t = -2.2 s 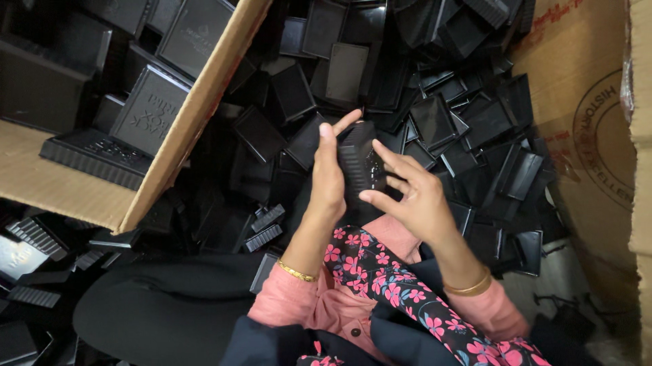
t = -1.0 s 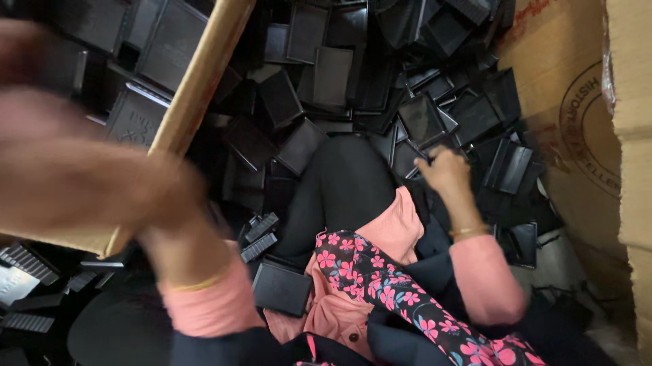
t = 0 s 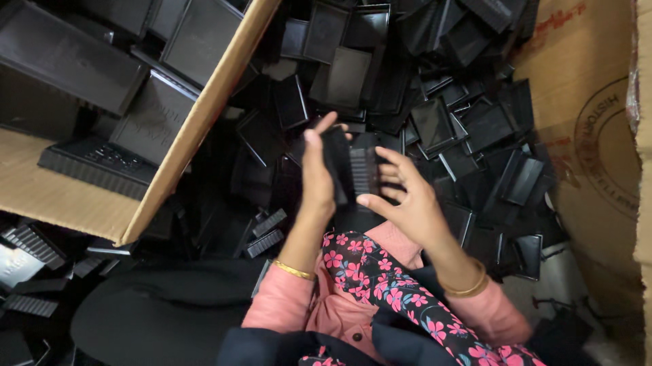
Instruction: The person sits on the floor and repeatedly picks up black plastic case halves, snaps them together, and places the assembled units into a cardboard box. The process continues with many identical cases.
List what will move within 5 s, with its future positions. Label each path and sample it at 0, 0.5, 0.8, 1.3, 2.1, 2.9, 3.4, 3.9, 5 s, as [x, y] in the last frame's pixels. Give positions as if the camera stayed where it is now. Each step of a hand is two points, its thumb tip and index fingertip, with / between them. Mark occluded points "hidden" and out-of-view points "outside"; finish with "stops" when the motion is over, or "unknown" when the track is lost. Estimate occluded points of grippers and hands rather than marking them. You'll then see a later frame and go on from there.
ribbed black case half: [364, 171] [370, 180] [355, 184] [291, 175] [123, 151] stops
plain black case half: [336, 163] [358, 186] [357, 172] hidden hidden hidden hidden hidden hidden
ribbed black case half: [432, 123] [432, 123] [432, 123] [430, 123] [404, 176] [350, 180] [356, 195] hidden hidden
plain black case half: [313, 145] [313, 145] [313, 145] [313, 145] [317, 139] [340, 177] [359, 183] hidden hidden
ribbed black case half: hidden hidden hidden hidden hidden hidden hidden [506, 122] [404, 156]
left hand: [306, 131]/[335, 116] [347, 146]/[358, 140] [335, 140]/[316, 160] [52, 133]/[24, 148] [301, 144]/[280, 108] [319, 152]/[342, 130] [342, 158]/[315, 174] [119, 170]/[66, 158] [327, 146]/[351, 122]
right hand: [362, 199]/[380, 147] [374, 193]/[363, 165] [363, 206]/[370, 185] [436, 118]/[457, 99] [391, 191]/[400, 157] [353, 209]/[361, 161] [363, 210]/[365, 185] [500, 124]/[522, 110] [397, 193]/[412, 153]

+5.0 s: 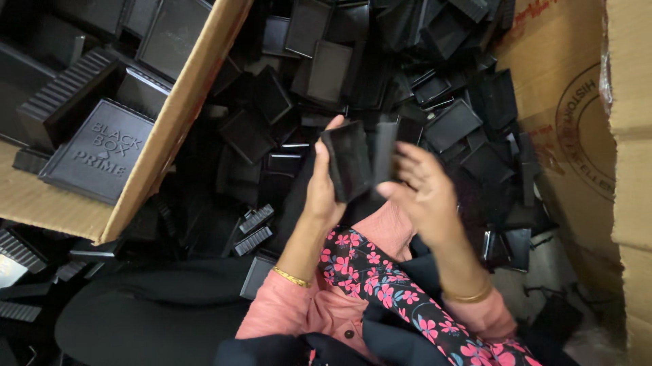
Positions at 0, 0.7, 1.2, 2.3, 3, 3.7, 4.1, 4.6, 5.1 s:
ribbed black case half: [392, 150] [347, 185] hidden hidden hidden hidden hidden hidden hidden
plain black case half: [348, 161] [351, 176] hidden hidden hidden hidden hidden hidden hidden
plain black case half: hidden hidden hidden [329, 153] [360, 185] [351, 191] hidden hidden hidden
ribbed black case half: hidden hidden hidden [384, 203] [373, 190] [348, 203] [240, 173] [5, 107] [5, 107]
ribbed black case half: hidden hidden hidden hidden hidden [248, 225] [248, 225] [265, 199] [277, 193]
left hand: [314, 142]/[338, 118] [297, 138]/[317, 160] [138, 140]/[129, 122] [304, 135]/[322, 108] [337, 168]/[359, 143] [339, 173]/[311, 174] [137, 66]/[44, 81] [274, 206]/[264, 186] [236, 180]/[262, 153]
right hand: [386, 188]/[401, 147] [364, 208]/[378, 186] [477, 114]/[503, 95] [384, 212]/[404, 179] [361, 225]/[397, 168] [366, 226]/[363, 199] [357, 210]/[367, 159] [385, 162]/[395, 143] [391, 99]/[402, 101]

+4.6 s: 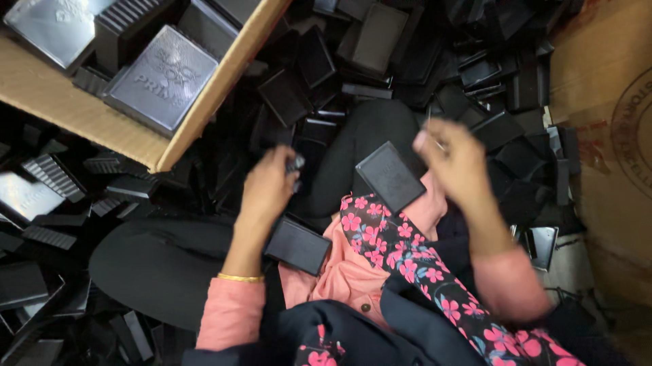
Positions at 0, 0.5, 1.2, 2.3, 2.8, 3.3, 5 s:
plain black case half: [390, 177] [390, 177] hidden [383, 180] [343, 159] [343, 147] hidden
ribbed black case half: [291, 166] [311, 158] [362, 150] hidden hidden hidden hidden
plain black case half: hidden [441, 78] [383, 155] hidden hidden hidden hidden
left hand: [299, 174]/[292, 153] [272, 139]/[299, 116] [341, 120]/[369, 108] [103, 45]/[32, 22] [340, 148]/[328, 120] [297, 127]/[335, 102] unknown
right hand: [419, 143]/[430, 126] [430, 82]/[440, 85] [370, 185]/[402, 133] [374, 213]/[389, 148] [408, 92]/[403, 92] [428, 170]/[424, 153] [415, 55]/[432, 35]

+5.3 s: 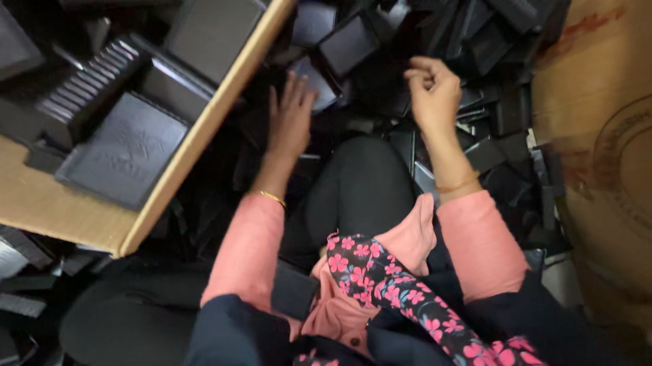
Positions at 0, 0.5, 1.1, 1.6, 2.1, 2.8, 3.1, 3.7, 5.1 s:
plain black case half: [314, 86] [306, 155] [330, 169] [333, 173] hidden hidden hidden hidden hidden
ribbed black case half: hidden [402, 91] [342, 164] [329, 185] hidden hidden hidden hidden hidden
plain black case half: hidden hidden hidden hidden hidden [298, 186] [286, 168] [318, 192] hidden
ribbed black case half: hidden hidden hidden hidden hidden [309, 162] [308, 161] [314, 202] hidden
left hand: [307, 106]/[318, 90] [280, 146]/[288, 124] [302, 139]/[325, 116] [301, 143]/[295, 159] [275, 119]/[234, 98] [286, 175]/[288, 132] [293, 166]/[283, 138] [266, 155]/[296, 166] [256, 167]/[236, 149]
right hand: [406, 70]/[413, 58] [407, 112]/[409, 87] [344, 200]/[355, 157] [347, 205]/[347, 168] [391, 40]/outside [316, 152]/[314, 120] [311, 186]/[314, 145] [331, 197]/[315, 190] [292, 147]/[280, 125]

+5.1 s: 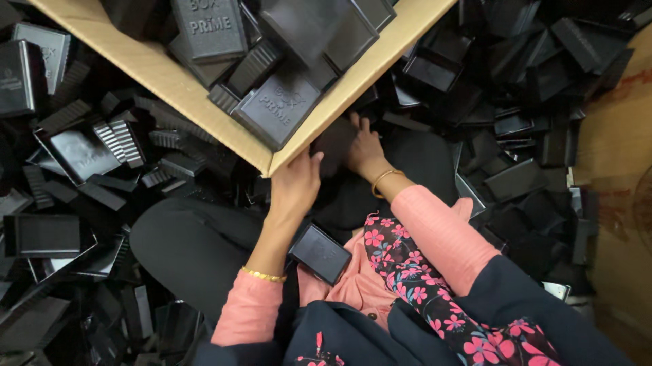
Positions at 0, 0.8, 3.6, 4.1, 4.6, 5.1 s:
open cardboard box: [260, 61] [260, 61] outside outside outside outside
black case half: [336, 142] [391, 172] hidden hidden hidden hidden
left hand: [318, 156]/[306, 137] [307, 162]/[336, 157] outside unknown
right hand: [341, 151]/[336, 129] [393, 204]/[403, 174] unknown

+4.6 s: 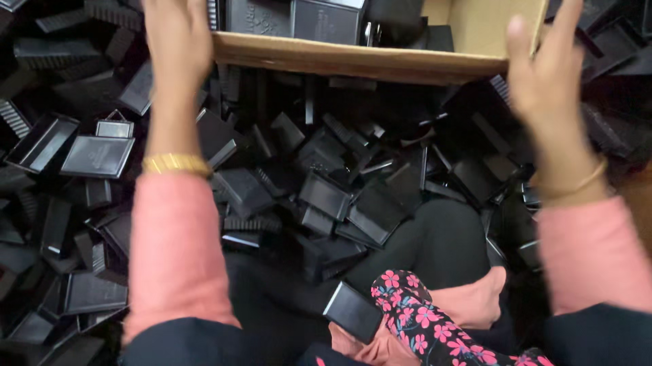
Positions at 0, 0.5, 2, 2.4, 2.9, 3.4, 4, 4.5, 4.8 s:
open cardboard box: [367, 36] [388, 65] stops
plain black case half: hidden hidden [345, 230] [354, 244] [352, 116] hidden hidden hidden hidden
ribbed black case half: hidden [426, 158] [361, 221] [350, 252] [351, 122] hidden hidden hidden hidden
plain black case half: hidden [195, 166] [195, 166] [195, 166] [204, 166] [241, 179] [295, 216] [313, 228] [304, 230]
ribbed black case half: hidden hidden hidden hidden hidden [332, 146] [327, 200] [332, 222] [328, 221]
left hand: [188, 14]/outside [281, 131]/[274, 101] [325, 199]/[354, 187] [314, 202]/[333, 215] [274, 156]/[272, 146] [234, 172]/[226, 144] [289, 176]/[306, 154] [300, 178]/[315, 183] [288, 174]/[298, 184]
right hand: [515, 48]/[568, 3] [400, 184]/[419, 154] [354, 232]/[364, 191] [349, 245]/[345, 235] [381, 166]/[382, 149] [358, 158]/[327, 129] [339, 239]/[341, 200] [356, 230]/[343, 213] [342, 234]/[354, 219]

